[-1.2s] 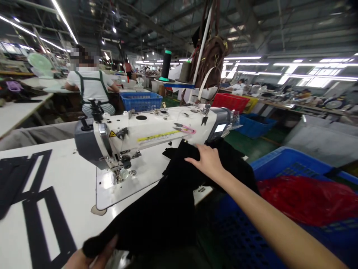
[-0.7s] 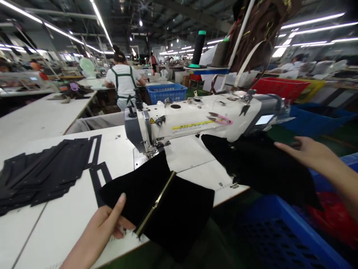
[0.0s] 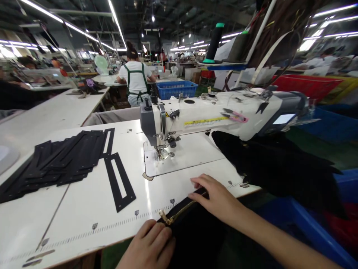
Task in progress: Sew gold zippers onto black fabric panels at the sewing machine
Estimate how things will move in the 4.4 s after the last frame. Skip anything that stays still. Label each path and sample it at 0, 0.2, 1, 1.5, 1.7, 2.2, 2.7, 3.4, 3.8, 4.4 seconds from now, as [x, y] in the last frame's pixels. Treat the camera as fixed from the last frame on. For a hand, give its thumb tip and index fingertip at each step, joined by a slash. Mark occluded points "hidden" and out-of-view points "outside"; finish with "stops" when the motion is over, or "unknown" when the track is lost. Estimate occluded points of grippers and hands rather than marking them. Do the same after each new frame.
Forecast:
black fabric panel with gold zipper: [193, 235] [195, 238] [201, 209] [186, 193] [187, 192] [188, 184] [189, 183] [187, 177] stops
left hand: [171, 246]/[178, 244] [170, 250]/[180, 243] [177, 229]/[176, 243] [169, 219]/[164, 176] [166, 216]/[167, 175] [179, 216]/[166, 168] [178, 210]/[167, 166] unknown
right hand: [193, 193]/[191, 186] [191, 199]/[193, 198] [173, 167]/[176, 170] [181, 157]/[183, 157] [191, 158]/[197, 160] [191, 151]/[193, 149] [188, 154]/[187, 146] [174, 205]/[169, 204] [185, 221]/[173, 205] [169, 178]/[162, 165]

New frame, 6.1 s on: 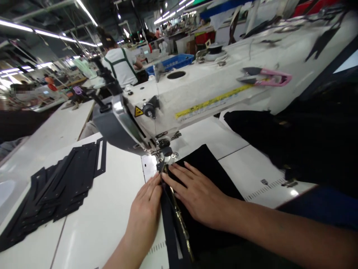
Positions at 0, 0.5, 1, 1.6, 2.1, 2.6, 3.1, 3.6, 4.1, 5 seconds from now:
black fabric panel with gold zipper: [204, 194] [204, 192] [204, 194] [203, 197] [203, 193] [196, 177] [194, 177] [197, 175] [193, 169] [194, 171]
black slotted zipper facing strip: [175, 220] [164, 211] [169, 214] [178, 215] [180, 212] [176, 195] [176, 196] [177, 197] [175, 186] [171, 176]
left hand: [159, 194]/[167, 184] [158, 195]/[168, 178] [162, 194]/[168, 184] [159, 195]/[168, 185] [160, 194]/[168, 183] [157, 179]/[165, 171] [159, 179]/[166, 170] [159, 177]/[166, 169] [159, 171]/[164, 168] [160, 185]/[166, 176]
right hand: [177, 193]/[163, 177] [178, 194]/[165, 174] [180, 193]/[169, 172] [179, 198]/[162, 183] [179, 196]/[160, 181] [174, 179]/[157, 167] [176, 179]/[158, 166] [174, 178]/[160, 166] [170, 172]/[158, 164] [181, 219]/[173, 211]

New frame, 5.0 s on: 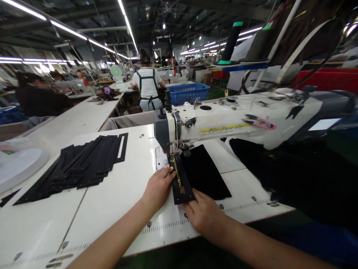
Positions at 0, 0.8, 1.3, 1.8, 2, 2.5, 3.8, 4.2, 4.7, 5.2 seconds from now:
black fabric panel with gold zipper: [201, 173] [201, 168] [200, 161] [199, 158] [199, 157] [200, 156] [198, 157] [198, 157] [197, 154] [198, 153]
black slotted zipper facing strip: [180, 176] [180, 172] [179, 164] [175, 163] [176, 165] [177, 165] [178, 160] [177, 160] stops
left hand: [171, 180]/[177, 174] [174, 175]/[178, 171] [173, 169]/[177, 167] [168, 174]/[176, 167] [167, 179]/[175, 167] [170, 178]/[178, 170] [176, 171]/[179, 170] [172, 173]/[177, 171] [173, 168]/[176, 167] [171, 166]/[175, 166]
right hand: [187, 205]/[180, 200] [186, 198]/[179, 190] [182, 183]/[177, 179] [178, 174]/[177, 171] [178, 170]/[178, 170] [181, 163]/[181, 163] [183, 174]/[176, 173] [185, 176]/[177, 173] [184, 169]/[175, 167] [182, 166]/[175, 166]

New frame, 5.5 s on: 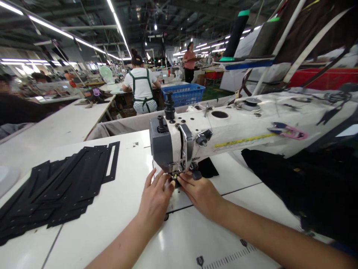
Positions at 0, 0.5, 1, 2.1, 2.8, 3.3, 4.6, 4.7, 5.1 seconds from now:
black fabric panel with gold zipper: [205, 168] [205, 167] [205, 167] [204, 183] [207, 213] [212, 211] [214, 202] stops
black slotted zipper facing strip: [176, 178] [175, 177] [175, 176] [186, 172] [202, 186] [202, 180] [204, 169] stops
left hand: [171, 187]/[176, 184] [173, 184]/[175, 183] [172, 181]/[174, 183] [166, 182]/[180, 183] [221, 238]/[235, 221] [179, 196]/[182, 192] [172, 189]/[178, 185] stops
right hand: [183, 185]/[178, 180] [183, 182]/[176, 180] [182, 182]/[175, 180] [182, 191]/[182, 189] unknown

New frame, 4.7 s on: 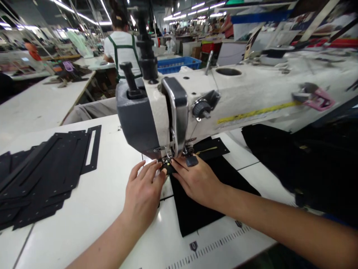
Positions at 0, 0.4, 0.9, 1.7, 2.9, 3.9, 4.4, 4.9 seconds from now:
black fabric panel with gold zipper: [208, 187] [206, 188] [204, 186] [204, 184] [194, 205] [209, 225] [194, 219] [213, 203]
black slotted zipper facing strip: [199, 152] [198, 154] [198, 154] [199, 153] [184, 167] [193, 187] [192, 189] [177, 210]
left hand: [162, 176]/[167, 172] [164, 175]/[169, 172] [168, 175]/[170, 173] [166, 172]/[167, 170] [160, 180]/[164, 178] [178, 188]/[181, 181] [173, 180]/[176, 183] [164, 205]/[171, 207]
right hand: [176, 172]/[171, 163] [174, 174]/[169, 167] [175, 174]/[171, 167] [174, 171]/[170, 165] [192, 188]/[190, 163] [210, 195]/[228, 218] outside/[196, 265] [194, 158]/[191, 153]

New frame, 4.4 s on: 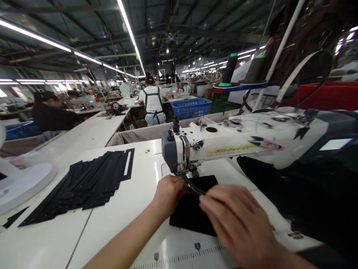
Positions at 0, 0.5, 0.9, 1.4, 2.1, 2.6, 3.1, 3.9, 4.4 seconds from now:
black fabric panel with gold zipper: [196, 205] [212, 208] [211, 213] [211, 210] [212, 206] [210, 205] [211, 201] [213, 203] [212, 198]
black slotted zipper facing strip: [196, 188] [187, 209] [189, 216] [190, 216] [194, 217] [194, 216] [195, 211] [191, 210] [191, 206]
left hand: [185, 188]/[187, 191] [179, 201]/[183, 205] [182, 198]/[186, 193] [181, 198]/[185, 194] [179, 197]/[185, 190] [182, 197]/[186, 195] [181, 194]/[186, 192] [183, 206]/[189, 199] [182, 202]/[188, 197]
right hand: [202, 211]/[193, 206] [200, 175]/[199, 173] [210, 168]/[204, 167] [207, 167]/[207, 173] [190, 192]/[185, 182] [192, 192]/[186, 182] [192, 189]/[185, 182] [202, 255]/[193, 231] [199, 246]/[191, 226]

